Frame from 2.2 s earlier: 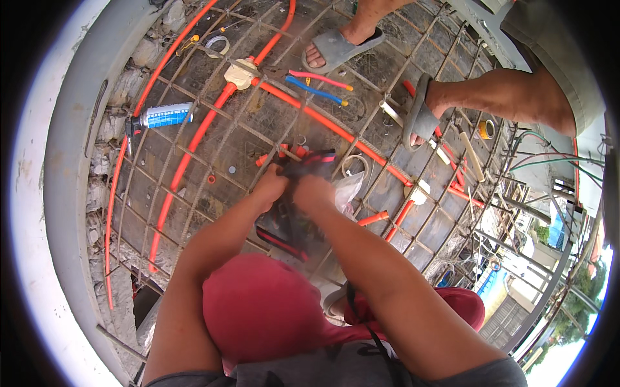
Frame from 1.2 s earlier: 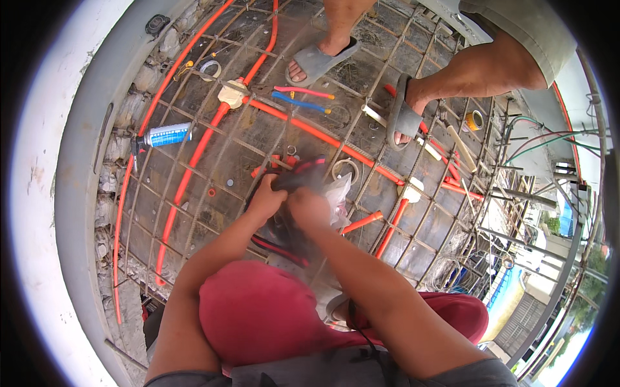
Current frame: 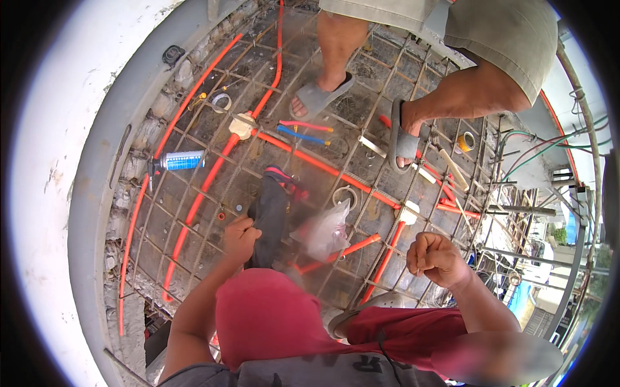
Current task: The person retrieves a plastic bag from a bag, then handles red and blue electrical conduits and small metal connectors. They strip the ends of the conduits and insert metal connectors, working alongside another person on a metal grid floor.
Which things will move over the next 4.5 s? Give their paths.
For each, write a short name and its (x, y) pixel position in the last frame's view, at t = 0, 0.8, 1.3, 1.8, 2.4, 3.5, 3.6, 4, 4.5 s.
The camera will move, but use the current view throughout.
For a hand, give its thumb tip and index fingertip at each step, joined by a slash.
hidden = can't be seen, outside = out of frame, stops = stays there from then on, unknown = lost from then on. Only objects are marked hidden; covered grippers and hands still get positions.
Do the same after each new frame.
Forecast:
black pouch with pink-striped strap: (268, 218) (194, 206) (202, 196) stops
pliers with red and blue handles: (295, 130) (295, 130) (295, 130) (295, 130) (295, 130) (295, 130) (295, 130) (290, 130) (316, 111)
left hand: (254, 230)/(246, 233) (184, 202)/(179, 202) (287, 163)/(307, 177) (314, 185)/(327, 189) (280, 172)/(290, 177) (265, 199)/(274, 201) (257, 208)/(266, 209) (241, 203)/(251, 204) (286, 171)/(287, 171)
right hand: (420, 264)/(424, 260) (459, 249)/(454, 244) (390, 210)/(383, 220) (317, 215)/(333, 186) (399, 184)/(393, 187) (323, 144)/(329, 128) (320, 145)/(324, 129) (315, 152)/(320, 149) (348, 133)/(352, 136)

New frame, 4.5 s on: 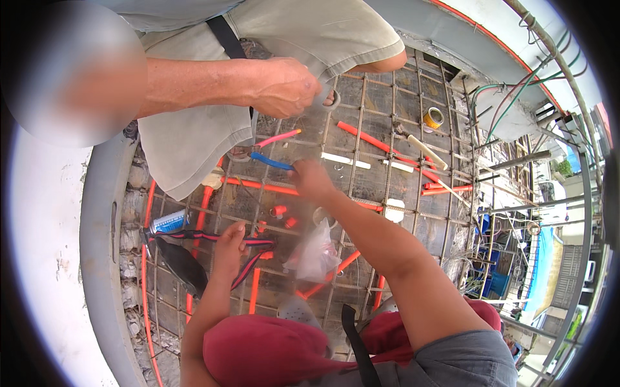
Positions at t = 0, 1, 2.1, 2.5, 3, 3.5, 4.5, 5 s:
pliers with red and blue handles: (267, 151) (432, 217) (545, 225) (528, 206) (501, 223) (472, 216) (452, 239) (422, 271)
left hand: (242, 227)/(246, 224) (459, 194)/(453, 213) (417, 228)/(419, 231) (389, 269)/(383, 274) (375, 277)/(371, 285) (398, 327)/(379, 332) (422, 269)/(411, 276) (393, 236)/(387, 247)
right hand: (289, 173)/(295, 172) (463, 264)/(465, 253) (548, 218)/(537, 215) (543, 200)/(527, 202) (512, 220)/(494, 221) (481, 221)/(475, 238) (454, 253)/(453, 263) (438, 284)/(425, 272)

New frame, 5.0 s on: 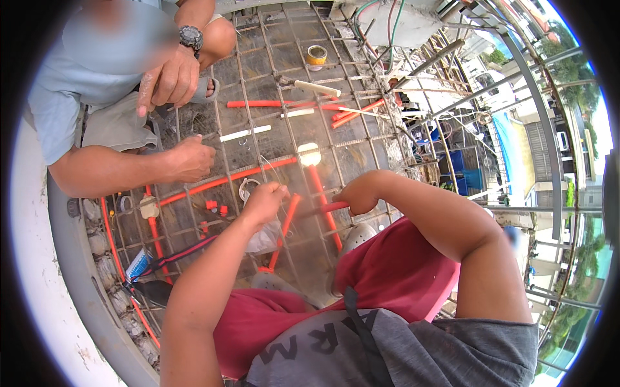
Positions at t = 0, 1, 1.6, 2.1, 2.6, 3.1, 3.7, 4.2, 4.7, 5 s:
pliers with red and blue handles: (334, 206) (326, 212) (322, 211) (337, 170) (304, 184) (278, 196) stops
thin metal tie wire: (272, 174) (284, 172) (283, 171) (269, 155) (239, 163) (234, 144) (252, 152) (300, 113) (282, 119) (291, 114)
left hand: (284, 187)/(286, 199) (295, 184)/(294, 196) (286, 181)/(285, 192) (272, 166)/(271, 180) (240, 176)/(242, 194) (233, 150)/(243, 164) (234, 137)/(262, 137) (288, 105)/(299, 102) (271, 117)/(279, 125) (283, 114)/(290, 122)
right hand: (354, 212)/(340, 206) (346, 216)/(329, 208) (336, 217)/(331, 209) (345, 183)/(349, 178) (269, 193)/(280, 186) (233, 120)/(231, 131) (268, 158)/(258, 142) (315, 112)/(312, 104) (299, 109)/(289, 110) (304, 114)/(296, 110)

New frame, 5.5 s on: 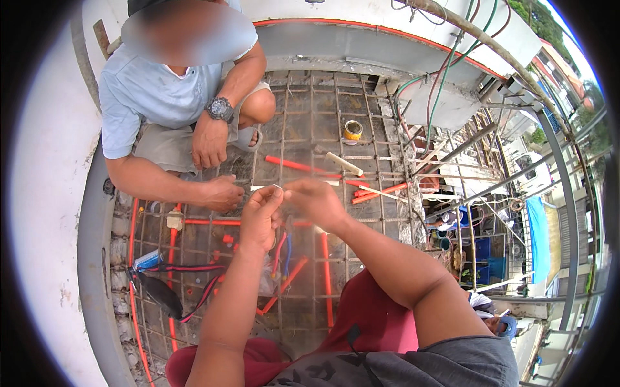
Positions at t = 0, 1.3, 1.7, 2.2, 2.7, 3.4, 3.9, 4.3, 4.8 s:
thin metal tie wire: (282, 190) (286, 189) (292, 192) (299, 192) (287, 190) (290, 193) (284, 192) stops
left hand: (278, 191)/(281, 188) (280, 190)/(281, 190) (289, 199)/(290, 192) (291, 196)/(297, 186) (282, 191)/(286, 181) (285, 203)/(290, 193) (276, 196)/(280, 187) (277, 191)/(278, 185) (280, 192)/(281, 187)
right hand: (286, 193)/(285, 191) (291, 192)/(287, 196) (290, 190)/(290, 205) (293, 191)/(289, 201) (287, 192)/(281, 197) (290, 195)/(288, 208) (285, 197)/(279, 203) (283, 196)/(275, 201) (288, 193)/(282, 200)

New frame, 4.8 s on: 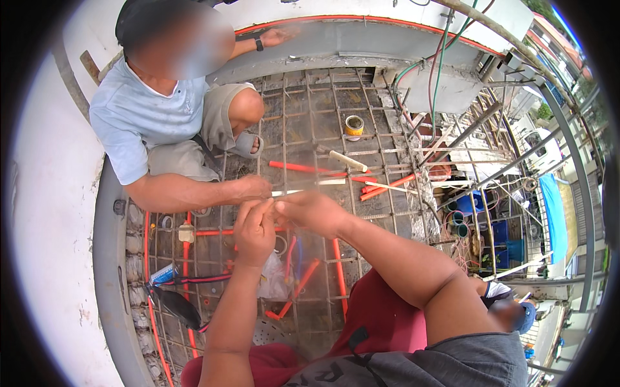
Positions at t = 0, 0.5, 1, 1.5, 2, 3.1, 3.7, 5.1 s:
thin metal tie wire: (275, 201) (285, 204) (287, 199) (288, 199) (282, 205) (276, 205) stops
left hand: (270, 206)/(270, 200) (278, 205)/(280, 205) (281, 202)/(286, 202) (281, 200)/(284, 197) (275, 205)/(279, 201) (271, 201)/(273, 206) stops
right hand: (277, 206)/(274, 213) (285, 210)/(285, 215) (293, 207)/(292, 211) (292, 202)/(296, 207) (283, 212)/(290, 219) (281, 206)/(285, 207) (280, 207)/(284, 206) (279, 215)/(284, 211)

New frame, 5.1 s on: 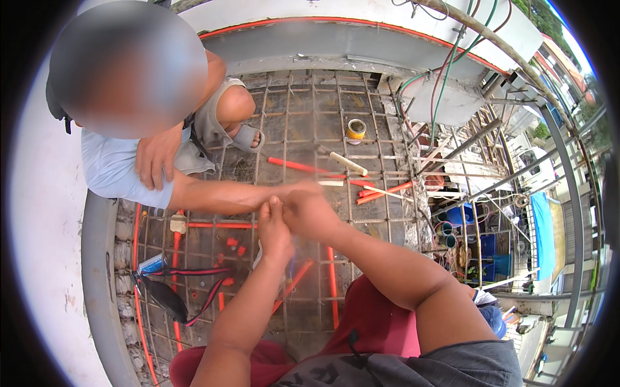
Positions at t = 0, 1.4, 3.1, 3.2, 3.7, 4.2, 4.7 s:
left hand: (270, 197)/(280, 202) (270, 200)/(273, 208) (274, 194)/(276, 207) (275, 195)/(276, 208) (269, 198)/(272, 208) (277, 195)/(281, 201) (278, 205)/(281, 216)
right hand: (286, 211)/(292, 208) (283, 203)/(286, 213) (291, 200)/(293, 199) (291, 200)/(292, 199) (282, 201)/(283, 203) (290, 199)/(290, 209) (292, 209)/(290, 205)

